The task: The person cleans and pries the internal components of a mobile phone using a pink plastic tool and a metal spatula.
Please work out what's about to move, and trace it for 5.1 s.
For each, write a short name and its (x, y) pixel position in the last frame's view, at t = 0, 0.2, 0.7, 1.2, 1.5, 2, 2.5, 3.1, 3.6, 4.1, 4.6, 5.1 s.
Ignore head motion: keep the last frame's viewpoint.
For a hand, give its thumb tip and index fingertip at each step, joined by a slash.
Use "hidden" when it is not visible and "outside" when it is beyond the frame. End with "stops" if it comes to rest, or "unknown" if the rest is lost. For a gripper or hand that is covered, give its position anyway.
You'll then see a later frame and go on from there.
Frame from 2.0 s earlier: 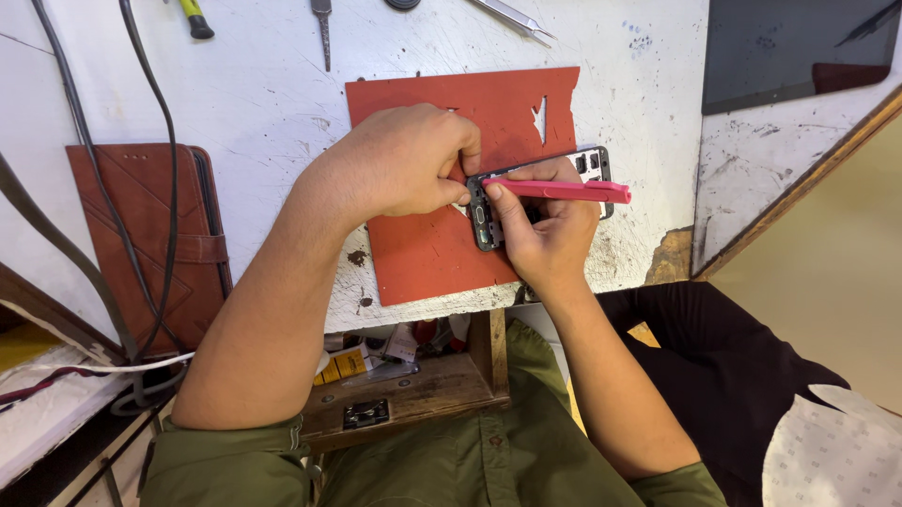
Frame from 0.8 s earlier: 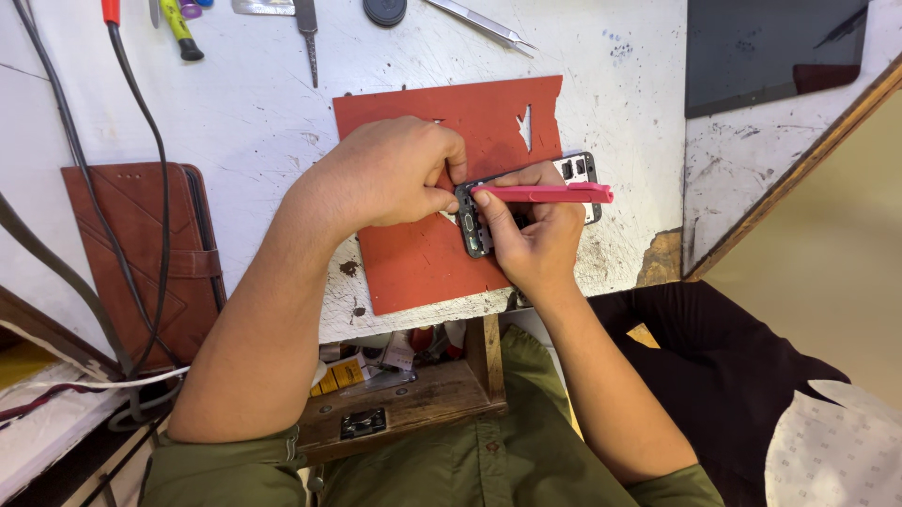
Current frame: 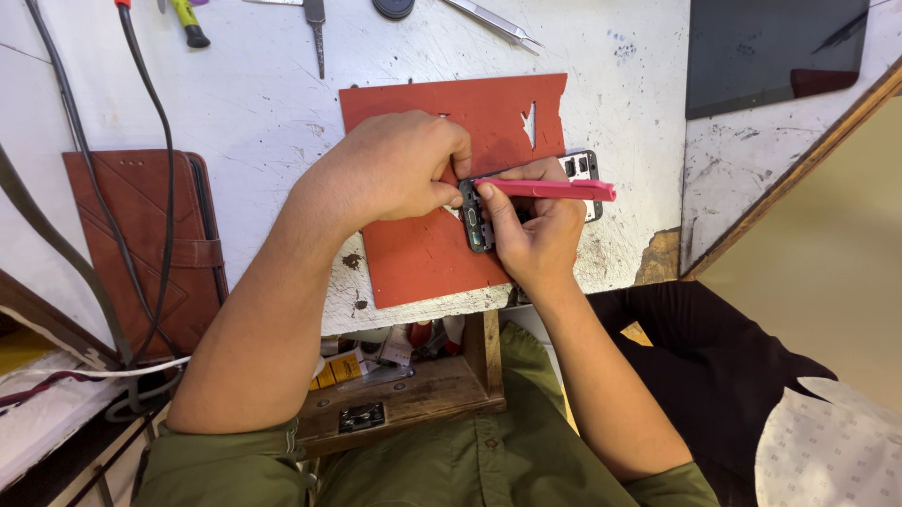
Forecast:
pink plastic tool: (547, 189) (549, 192) (544, 187) (547, 188) (541, 188) (537, 183) (533, 183) (548, 186) (559, 185) (569, 186) (555, 188) (542, 186)
left hand: (454, 203)/(447, 175) (454, 202)/(448, 176) (453, 203)/(447, 175) (450, 221)/(447, 172) (455, 214)/(444, 174) (459, 176)/(451, 171) (468, 177)/(452, 172) (443, 191)/(440, 181) (446, 189)/(454, 174) (442, 130)/(433, 135) (430, 128)/(418, 118) (449, 208)/(441, 180)
right hand: (486, 185)/(503, 187) (486, 188)/(505, 185) (481, 183)/(498, 184) (483, 185)/(501, 183) (479, 185)/(493, 185) (483, 180)/(498, 178) (484, 183)/(496, 180) (483, 190)/(499, 190) (494, 185)/(512, 181) (506, 183)/(527, 181) (490, 185)/(510, 187) (480, 183)/(494, 189)

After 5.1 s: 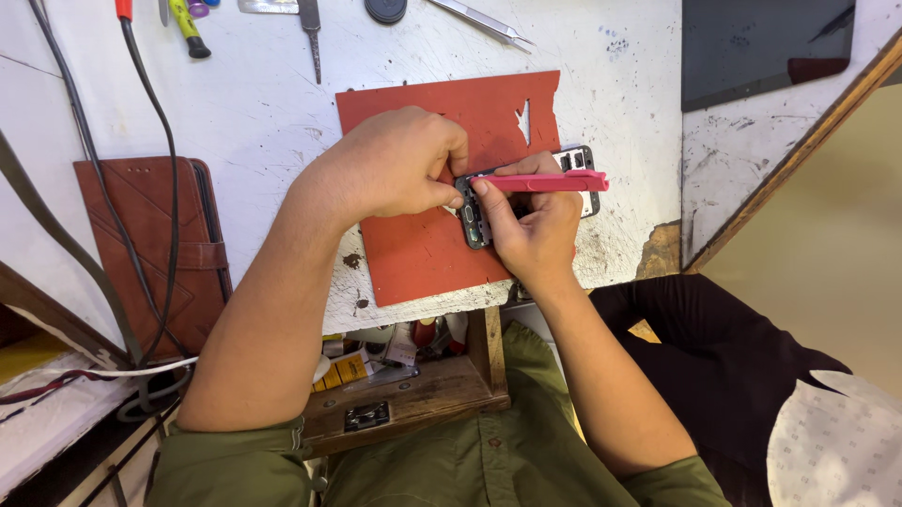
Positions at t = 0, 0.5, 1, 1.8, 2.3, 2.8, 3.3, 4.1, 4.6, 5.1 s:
opened mobile phone frame: (526, 196) (526, 196) (526, 196) (522, 184) stops
left hand: (451, 206)/(443, 178) (450, 206)/(443, 176) (463, 189)/(451, 165) (442, 192)/(438, 159) (447, 203)/(445, 171) (441, 208)/(437, 182) stops

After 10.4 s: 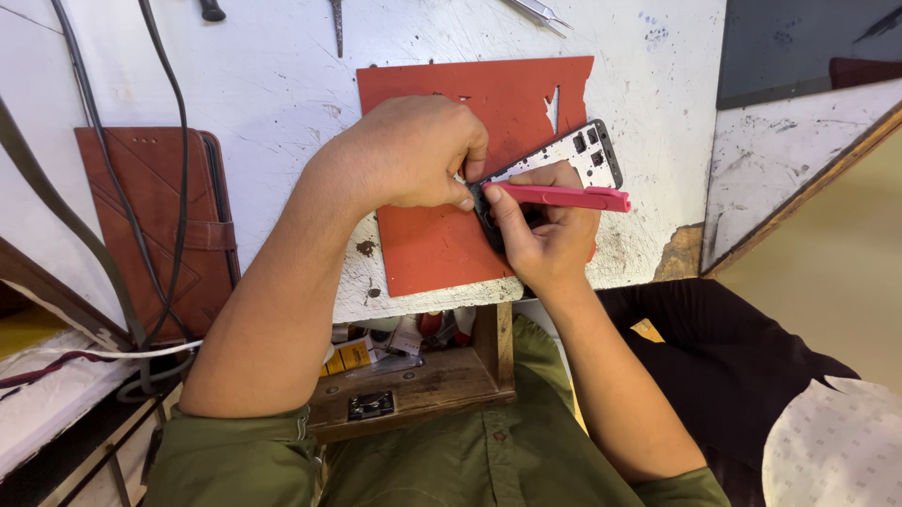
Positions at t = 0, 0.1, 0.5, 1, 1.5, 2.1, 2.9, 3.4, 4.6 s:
pink plastic tool: (560, 196) (561, 195) (557, 197) (563, 197) (578, 195) (615, 194) (628, 186) stops
opened mobile phone frame: (545, 186) (547, 185) (546, 184) (546, 184) (544, 183) (548, 188) (564, 191) stops
left hand: (461, 208)/(455, 179) (461, 208)/(455, 180) (460, 208)/(455, 180) (460, 210)/(456, 180) (460, 211)/(457, 182) (471, 195)/(464, 185) (482, 188)/(472, 193) (434, 124)/(428, 127) (451, 119)/(429, 132)
right hand: (493, 192)/(514, 190) (493, 190)/(515, 190) (492, 191)/(514, 189) (494, 191)/(517, 189) (508, 190)/(532, 186) (554, 172)/(578, 175) (564, 167)/(587, 171) stops

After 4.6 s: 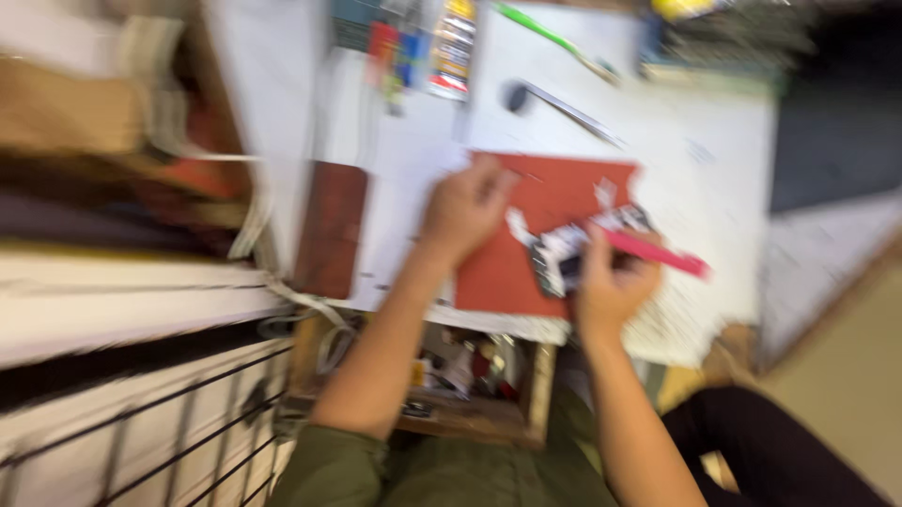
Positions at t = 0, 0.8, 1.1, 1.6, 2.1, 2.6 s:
pink plastic tool: (648, 251) (655, 286) (644, 290) (677, 302) (669, 301) (631, 291)
opened mobile phone frame: (593, 251) (572, 267) (568, 267) (585, 256) (614, 263) (595, 275)
left hand: (511, 176)/(494, 184) (550, 316)/(545, 235) (547, 317)/(538, 236) (527, 223)/(528, 217) (549, 221)/(524, 242) (525, 231)/(538, 216)
right hand: (595, 229)/(613, 239) (599, 254)/(616, 266) (608, 269)/(621, 276) (622, 274)/(634, 275) (628, 275)/(640, 272) (580, 280)/(593, 274)

